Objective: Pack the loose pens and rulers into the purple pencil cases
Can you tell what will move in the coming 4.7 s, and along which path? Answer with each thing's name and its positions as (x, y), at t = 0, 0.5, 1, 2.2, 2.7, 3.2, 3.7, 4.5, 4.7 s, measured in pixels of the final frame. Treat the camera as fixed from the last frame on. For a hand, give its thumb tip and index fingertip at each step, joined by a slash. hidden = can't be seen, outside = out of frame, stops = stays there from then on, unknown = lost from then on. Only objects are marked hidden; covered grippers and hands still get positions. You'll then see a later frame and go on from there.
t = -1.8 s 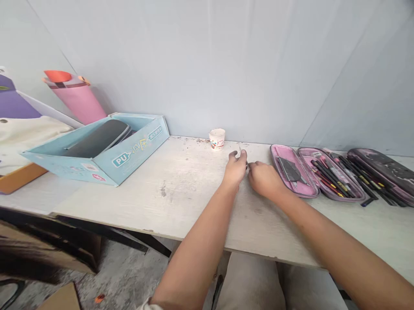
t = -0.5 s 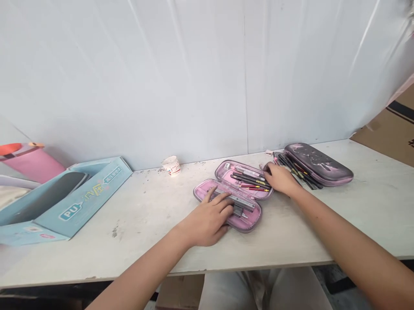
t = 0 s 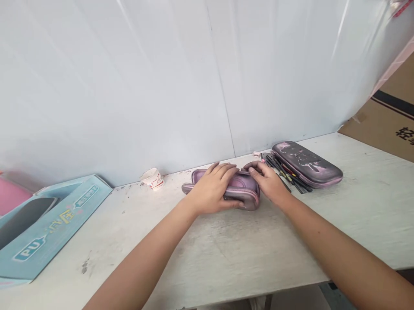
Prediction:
purple pencil case: (225, 188) (212, 187) (211, 196) (207, 210) (236, 195) (257, 183) (209, 201) (121, 224) (117, 221)
left hand: (245, 206)/(243, 170) (218, 172)/(209, 173) (226, 184)/(212, 184) unknown
right hand: (249, 168)/(245, 169) (234, 192)/(232, 179) (253, 198)/(252, 201) (232, 185)/(232, 186) (227, 185)/(237, 156) (276, 173)/(278, 155) (208, 215)/(216, 191) (137, 231)/(140, 222) (190, 201)/(189, 198)

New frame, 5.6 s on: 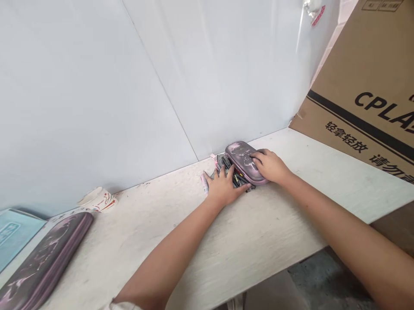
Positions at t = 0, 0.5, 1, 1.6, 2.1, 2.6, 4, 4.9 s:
purple pencil case: (246, 162) (214, 179) (191, 187) (145, 204) (150, 203) (149, 203) (162, 196) (152, 209)
pile of pens and rulers: (228, 172) (198, 189) (180, 207) (174, 206) stops
pink highlighter: (204, 183) (168, 205) (148, 223) stops
left hand: (249, 185)/(234, 165) (213, 205)/(202, 182) (186, 219)/(182, 194) (140, 221)/(137, 198) (149, 217)/(154, 196) (151, 215)/(155, 195) (154, 217)/(158, 206) (144, 217)/(153, 210)
right hand: (255, 160)/(250, 155) (215, 181)/(215, 174) (187, 211)/(193, 180) (173, 218)/(182, 203) (175, 214)/(184, 208) (182, 209)/(184, 207) (213, 182)/(214, 182) (195, 191)/(192, 192)

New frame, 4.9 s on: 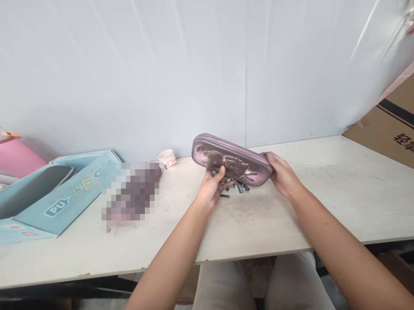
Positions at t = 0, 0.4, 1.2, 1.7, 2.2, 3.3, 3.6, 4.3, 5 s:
purple pencil case: (232, 160) (260, 157) (324, 159) (285, 162) (280, 166) stops
pink highlighter: (205, 179) (205, 179) (205, 179) (205, 179) (209, 180) (214, 172) (201, 183) (205, 171) (223, 176)
left hand: (225, 164)/(224, 165) (264, 155)/(255, 154) unknown
right hand: (269, 153)/(259, 157) (287, 157)/(281, 154) (365, 151)/(359, 150) (312, 155)/(309, 152) (265, 154)/(261, 153) (221, 165)/(220, 161) (215, 183)/(214, 179) (235, 164)/(237, 160) (230, 170)/(239, 182)

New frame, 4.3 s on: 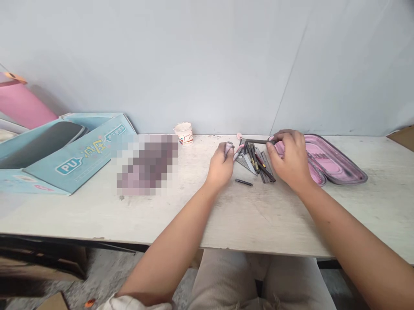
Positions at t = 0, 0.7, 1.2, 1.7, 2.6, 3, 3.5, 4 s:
pink highlighter: (228, 151) (248, 159) (189, 144) (227, 151) (257, 159) (255, 160) (255, 158) (242, 158)
left hand: (232, 150)/(234, 150) (251, 167)/(254, 159) (194, 138)/(195, 134) (236, 152)/(236, 151) (257, 166)/(258, 161) (257, 166)/(259, 160) (258, 163)/(260, 157) (241, 148)/(243, 158)
right hand: (268, 147)/(269, 143) (263, 153)/(267, 169) (229, 162)/(232, 160) (247, 145)/(243, 142) (267, 156)/(267, 155) (262, 160)/(262, 162) (263, 159)/(262, 161) (269, 160)/(252, 160)

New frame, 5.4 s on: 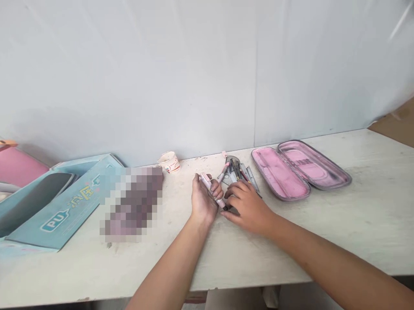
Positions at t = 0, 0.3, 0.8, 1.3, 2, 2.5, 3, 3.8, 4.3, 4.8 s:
purple pencil case: (300, 169) (300, 169) (290, 161) (293, 167) (298, 167) (298, 167) (288, 163) (298, 170) stops
pink highlighter: (212, 190) (237, 160) (320, 153) (319, 163) stops
black marker: hidden hidden (251, 185) (252, 185) (252, 184) (266, 178) (325, 162) (321, 169) (318, 174) (318, 174)
slim pink pen: (222, 175) (222, 175) (222, 175) (222, 175) (222, 175) (222, 175) (222, 175) (224, 169) (242, 182) (232, 177)
left hand: (201, 174)/(211, 181) (247, 171)/(246, 164) (323, 190)/(317, 177) (271, 179)/(271, 174) (241, 181)/(245, 180) (259, 174)/(260, 172) (328, 171)/(313, 157) (225, 171)/(224, 173) (247, 180)/(250, 191) (227, 172)/(224, 174)
right hand: (223, 214)/(226, 209) (250, 178)/(250, 177) (333, 163)/(332, 165) (320, 169)/(319, 169) (265, 187)/(263, 192) (272, 185)/(273, 182) (323, 168)/(328, 168) (298, 168)/(298, 166) (260, 165)/(255, 158) (248, 181)/(251, 188)

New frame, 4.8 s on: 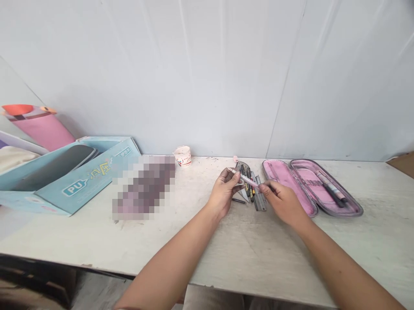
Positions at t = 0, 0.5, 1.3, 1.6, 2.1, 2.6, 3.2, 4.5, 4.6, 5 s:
slim pink pen: (246, 179) (251, 178) (224, 175) (227, 177) (242, 183) (255, 183) (231, 177) (259, 180) (269, 174) (259, 183)
black pen cap: (239, 201) (239, 201) (239, 201) (235, 197) (265, 177) (262, 178) (237, 165) (233, 166) (237, 171) hidden
left hand: (241, 174)/(237, 175) (243, 176)/(238, 175) (230, 170)/(223, 172) (231, 171)/(224, 174) (244, 184)/(247, 178) (253, 191)/(259, 184) (236, 177)/(238, 171) (231, 176)/(233, 171) (233, 179)/(237, 173) (245, 190)/(251, 189)
right hand: (260, 187)/(260, 194) (266, 184)/(264, 181) (250, 195)/(250, 194) (241, 200)/(242, 200) (267, 178)/(267, 178) (262, 184)/(265, 174) (250, 193)/(253, 173) (272, 178)/(266, 177) (285, 173)/(278, 171) (275, 179)/(268, 178)

